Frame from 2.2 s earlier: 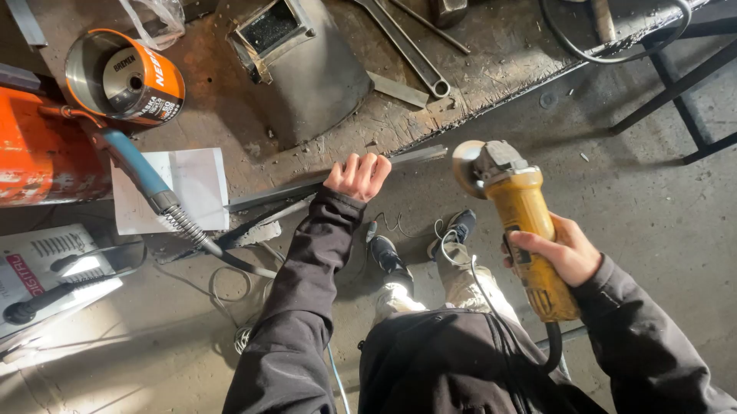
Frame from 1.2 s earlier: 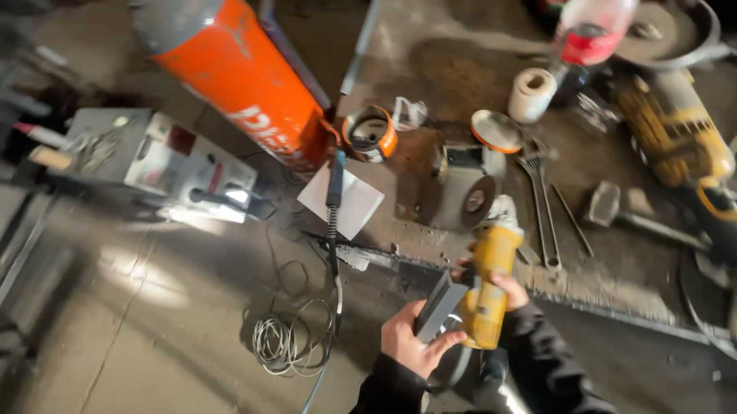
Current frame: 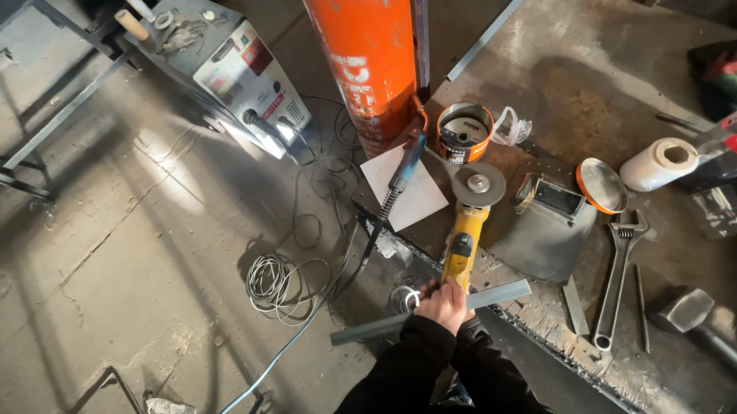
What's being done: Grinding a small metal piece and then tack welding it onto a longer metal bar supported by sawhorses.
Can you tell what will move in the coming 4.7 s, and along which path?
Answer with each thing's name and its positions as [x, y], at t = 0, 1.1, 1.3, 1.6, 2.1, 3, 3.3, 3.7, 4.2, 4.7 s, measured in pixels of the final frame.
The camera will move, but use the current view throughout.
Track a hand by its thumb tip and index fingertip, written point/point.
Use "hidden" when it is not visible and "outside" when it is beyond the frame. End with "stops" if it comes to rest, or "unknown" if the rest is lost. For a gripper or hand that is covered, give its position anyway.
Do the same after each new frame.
short grey angle iron piece: [432, 313] [227, 284] [172, 378] outside outside outside outside outside outside outside
left hand: [465, 309]/[448, 277] [238, 293]/[200, 321] [155, 397]/outside outside outside outside outside outside outside outside
right hand: [456, 278]/[438, 283] [330, 344]/[321, 332] [265, 377]/[250, 359] [209, 405]/[182, 393] outside outside outside outside outside outside

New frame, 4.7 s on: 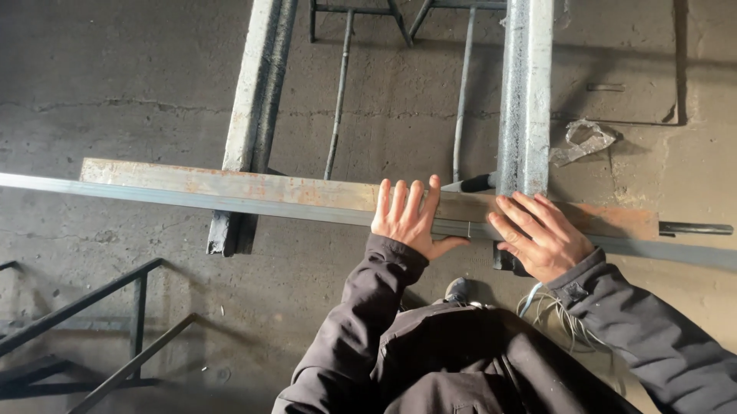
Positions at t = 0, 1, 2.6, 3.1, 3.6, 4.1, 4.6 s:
short grey angle iron piece: [605, 245] [610, 245] hidden hidden [586, 228] stops
blue-handled welding torch: hidden hidden outside outside outside outside [581, 355]
right hand: [500, 246]/[492, 212] [494, 250]/[502, 184] outside outside outside outside [569, 327]/[564, 333]

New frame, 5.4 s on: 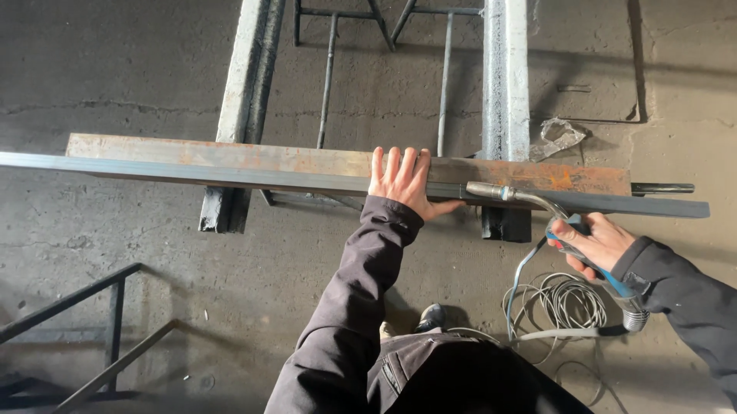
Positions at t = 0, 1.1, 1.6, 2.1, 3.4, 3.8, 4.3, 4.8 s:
blue-handled welding torch: [579, 241] [564, 250] [689, 364] [687, 331] [699, 284] [695, 284] [696, 286] [711, 349]
left hand: [460, 205]/[420, 151] [460, 207]/[420, 154] [458, 208]/[420, 155] [455, 208]/[424, 156] [446, 213]/[415, 157] [447, 211]/[417, 158] stops
right hand: [552, 223]/[563, 234] [531, 245]/[570, 263] [647, 322]/[656, 355] [666, 292]/[646, 320] [635, 260]/[651, 284] [633, 261]/[648, 283] [632, 261]/[646, 286] [665, 321]/[663, 335]

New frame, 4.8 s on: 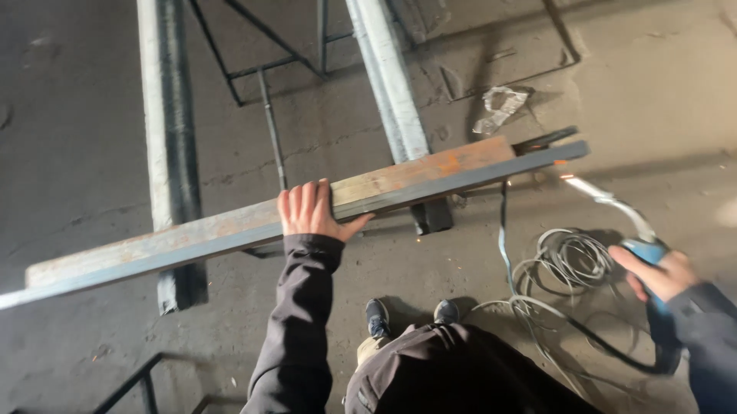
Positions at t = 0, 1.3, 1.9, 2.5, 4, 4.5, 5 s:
blue-handled welding torch: [649, 267] [441, 200] [441, 200] [442, 200] [612, 402] outside outside
left hand: [367, 216]/[322, 183] [379, 217]/[319, 175] [377, 216]/[321, 178] [390, 214]/[326, 178] unknown
right hand: [613, 252]/[619, 266] [415, 202]/[426, 186] [415, 201]/[427, 186] [417, 201]/[428, 187] [585, 366]/[630, 380] outside outside

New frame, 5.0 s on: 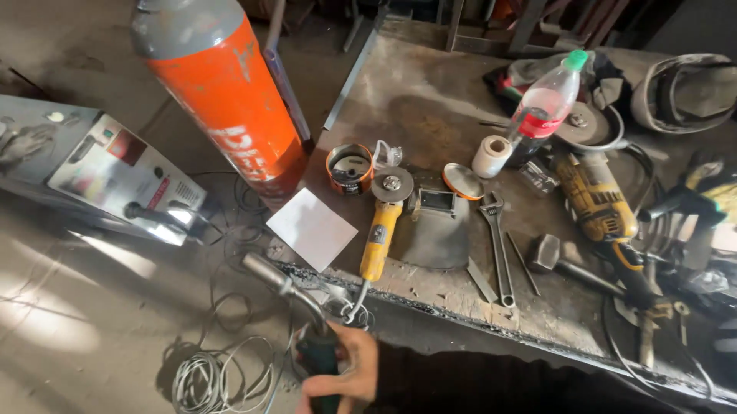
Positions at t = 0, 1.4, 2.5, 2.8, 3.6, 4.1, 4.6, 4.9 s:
blue-handled welding torch: [319, 362] [280, 203] [322, 194] [263, 242] outside outside outside outside
right hand: [314, 382]/[308, 339] [497, 381]/outside [496, 373]/[524, 407] [430, 340]/[455, 349] [242, 397]/[246, 389] outside outside outside

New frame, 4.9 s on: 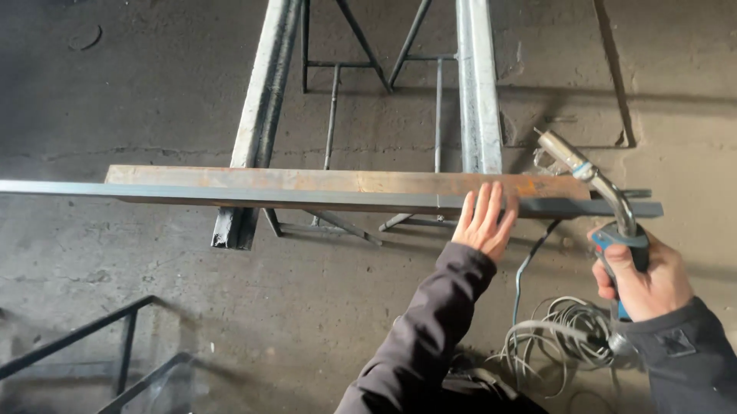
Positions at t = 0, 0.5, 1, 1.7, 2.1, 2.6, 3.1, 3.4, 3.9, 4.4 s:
blue-handled welding torch: [623, 259] [573, 263] [565, 248] [559, 233] [566, 225] [736, 380] [662, 301] [643, 276] [640, 277] [635, 279]
left hand: [503, 225]/[512, 194] [540, 220]/[516, 169] [533, 205]/[512, 167] [539, 205]/[514, 167] [542, 207]/[514, 167] [540, 217]/[510, 169] [533, 217]/[509, 170] stops
right hand: [608, 242]/[595, 240] [557, 246]/[557, 255] [543, 235]/[564, 257] [530, 220]/[557, 237] [542, 223]/[566, 233] outside/[709, 353] [669, 271]/[642, 297] [644, 248]/[622, 278] [642, 248]/[622, 281] [637, 252]/[621, 282]

